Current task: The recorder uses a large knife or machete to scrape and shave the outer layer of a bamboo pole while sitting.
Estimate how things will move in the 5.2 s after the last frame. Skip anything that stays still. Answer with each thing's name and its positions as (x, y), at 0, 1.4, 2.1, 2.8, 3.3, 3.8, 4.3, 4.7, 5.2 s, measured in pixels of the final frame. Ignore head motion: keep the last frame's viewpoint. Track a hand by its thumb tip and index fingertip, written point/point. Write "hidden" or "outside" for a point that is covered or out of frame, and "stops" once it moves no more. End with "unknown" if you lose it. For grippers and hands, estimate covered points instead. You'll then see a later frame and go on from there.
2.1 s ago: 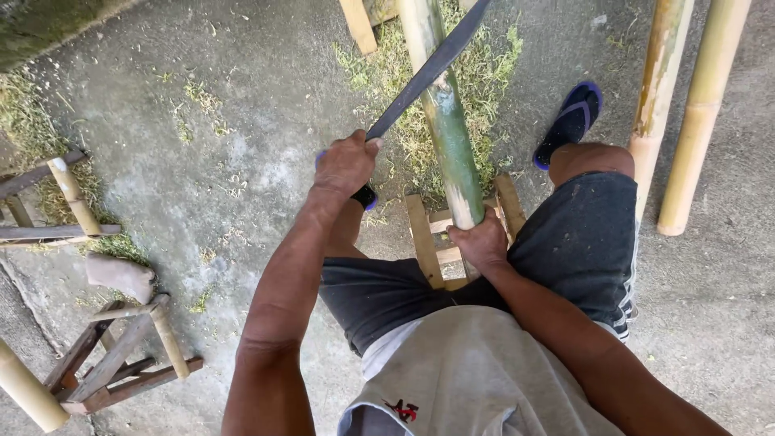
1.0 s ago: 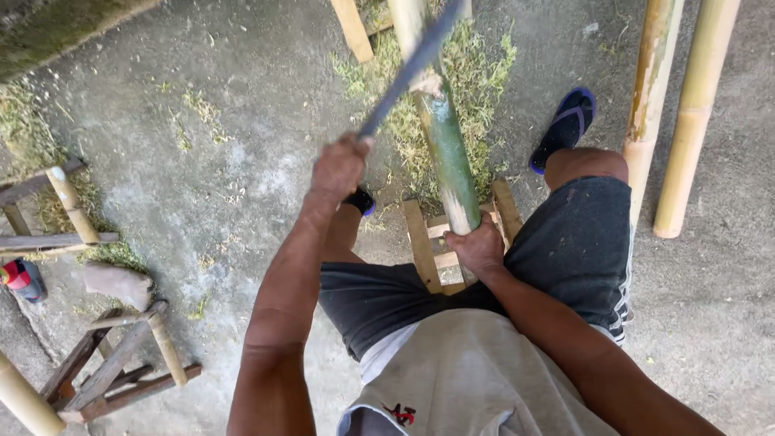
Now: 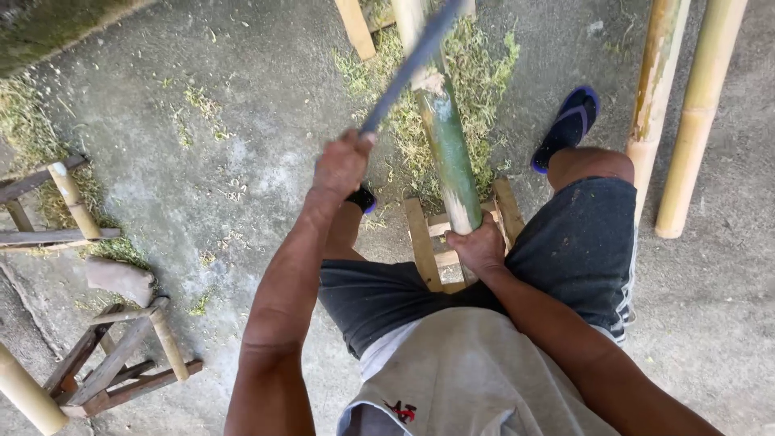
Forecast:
machete with wooden handle: (397, 85) (355, 68) (336, 71) (362, 74) (421, 90) (377, 80) (416, 94) (414, 96) (374, 78)
left hand: (372, 128)/(364, 136) (360, 119)/(357, 121) (353, 116)/(357, 126) (382, 115)/(376, 119) (388, 135)/(381, 141) (386, 132)/(382, 140) (387, 140)/(379, 146) (390, 146)/(381, 157) (370, 128)/(360, 132)

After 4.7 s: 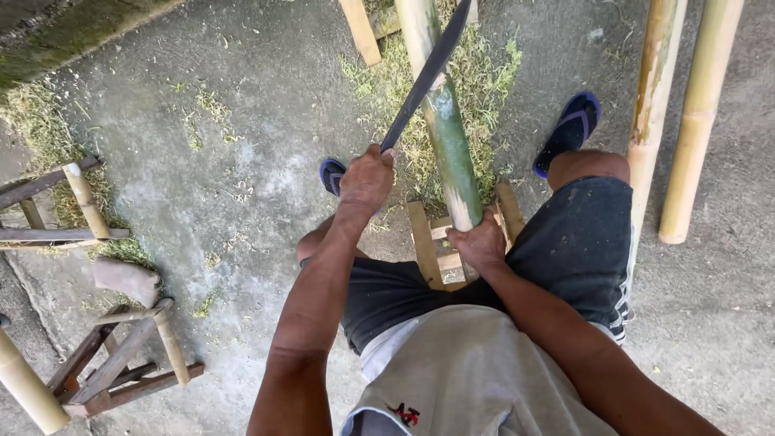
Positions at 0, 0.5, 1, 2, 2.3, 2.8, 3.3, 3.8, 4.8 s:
machete with wooden handle: (413, 99) (374, 81) (361, 96) (403, 80) (422, 76) (376, 65) (423, 77) (450, 90) (438, 90)
partly shaved green bamboo pole: (443, 111) (439, 110) (442, 116) (455, 120) (460, 114) (461, 114) stops
left hand: (389, 146)/(379, 157) (369, 129)/(360, 133) (357, 149)/(351, 155) (395, 118)/(390, 128) (411, 113)/(405, 128) (382, 89)/(399, 100) (398, 110)/(410, 121) (434, 140)/(428, 153) (414, 133)/(413, 133)
right hand: (450, 232)/(477, 214) (451, 234)/(477, 221) (452, 236)/(479, 214) (461, 242)/(485, 225) stops

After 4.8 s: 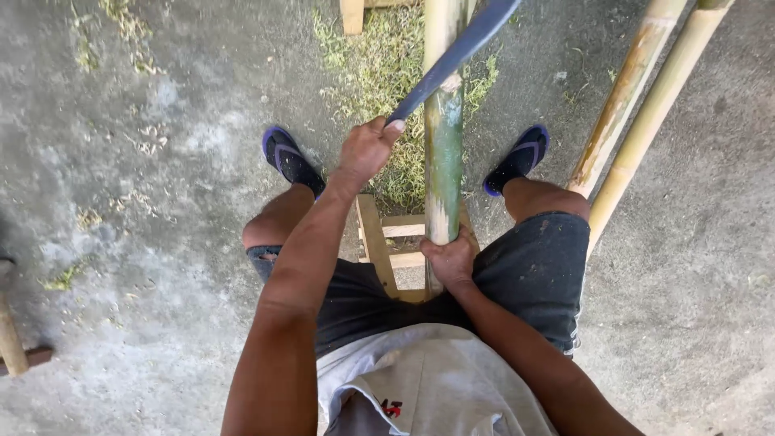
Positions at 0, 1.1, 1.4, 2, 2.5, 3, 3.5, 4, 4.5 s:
machete with wooden handle: (429, 84) (437, 83) (440, 102) (433, 70) (445, 159) (431, 100) (416, 83) (420, 82) (387, 50)
left hand: (397, 121)/(392, 121) (405, 120)/(388, 129) (405, 123)/(385, 129) (411, 97)/(415, 107) (410, 184)/(401, 175) (408, 123)/(376, 128) (397, 118)/(364, 131) (401, 117)/(371, 129) (382, 84)/(356, 99)

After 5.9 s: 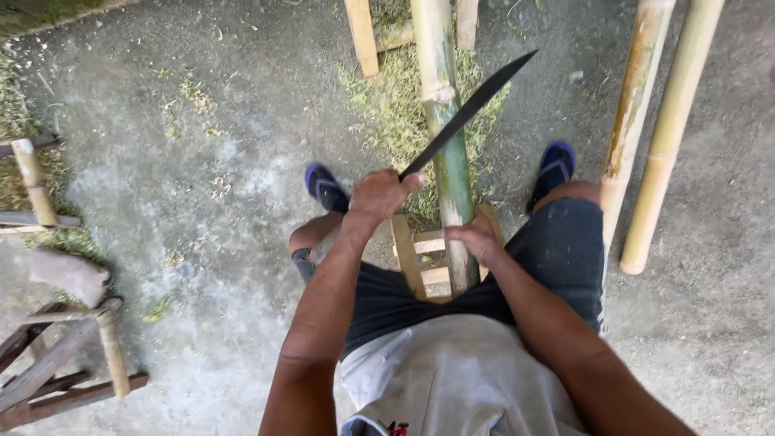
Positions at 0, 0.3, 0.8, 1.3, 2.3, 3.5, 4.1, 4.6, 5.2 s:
machete with wooden handle: (438, 142) (435, 140) (439, 136) (300, 98) (384, 129) (412, 139) (401, 134) (396, 149) (389, 140)
partly shaved green bamboo pole: (444, 121) (438, 119) (441, 116) (434, 127) (439, 123) (445, 152) (434, 136) (437, 154) (434, 162)
left hand: (423, 175)/(397, 195) (421, 174)/(396, 197) (419, 171)/(389, 193) (323, 137)/(321, 141) (377, 182)/(365, 183) (389, 185)/(377, 178) (383, 181)/(376, 178) (380, 195)/(374, 194) (362, 175)/(356, 186)
right hand: (441, 237)/(451, 214) (441, 234)/(451, 214) (447, 225)/(473, 201) (446, 240)/(468, 218) (435, 246)/(464, 226) (430, 276)/(449, 262) (438, 263)/(448, 231) (419, 232)/(451, 210) (424, 244)/(451, 221)

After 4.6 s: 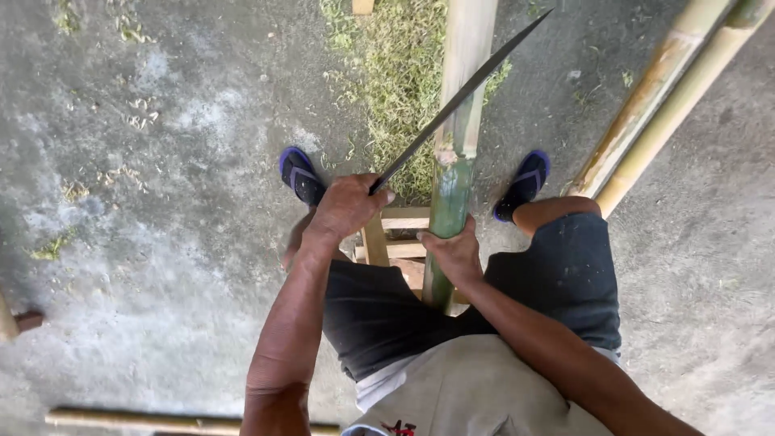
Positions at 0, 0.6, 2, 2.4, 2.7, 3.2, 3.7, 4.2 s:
machete with wooden handle: (418, 143) (412, 130) (405, 86) (407, 97) (404, 100) (400, 80) (404, 101) (405, 146)
left hand: (393, 194)/(382, 188) (376, 168)/(361, 175) (395, 101)/(359, 115) (394, 104)/(361, 116) (360, 103)/(320, 110) (386, 92)/(354, 96) (398, 109)/(366, 117) (394, 159)/(362, 165)
right hand: (421, 234)/(454, 212) (424, 247)/(453, 224) (476, 91)/(504, 75) (480, 101)/(507, 86) (483, 106)/(507, 90) (476, 83)/(499, 70) (481, 110)/(506, 89) (476, 155)/(500, 133)

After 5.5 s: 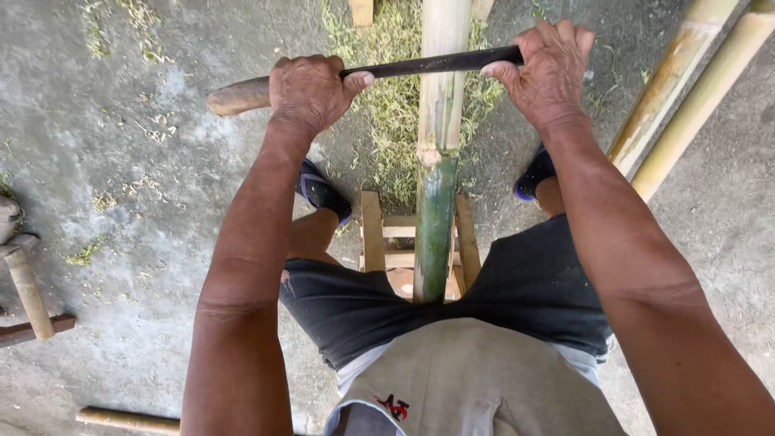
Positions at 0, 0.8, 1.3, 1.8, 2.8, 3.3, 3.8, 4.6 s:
machete with wooden handle: (400, 68) (407, 118) (412, 70) (407, 151) (409, 70) (414, 118) (417, 109) (400, 70)
left hand: (373, 80)/(336, 91) (374, 130)/(343, 143) (382, 82)/(351, 93) (380, 161)/(349, 169) (383, 86)/(353, 96) (378, 131)/(349, 135) (381, 125)/(356, 129) (377, 89)/(347, 91)
right hand: (487, 78)/(516, 58) (482, 122)/(511, 107) (493, 78)/(527, 58) (480, 159)/(510, 141) (497, 86)/(528, 63) (491, 124)/(521, 108) (492, 116)/(524, 90) (482, 70)/(513, 55)

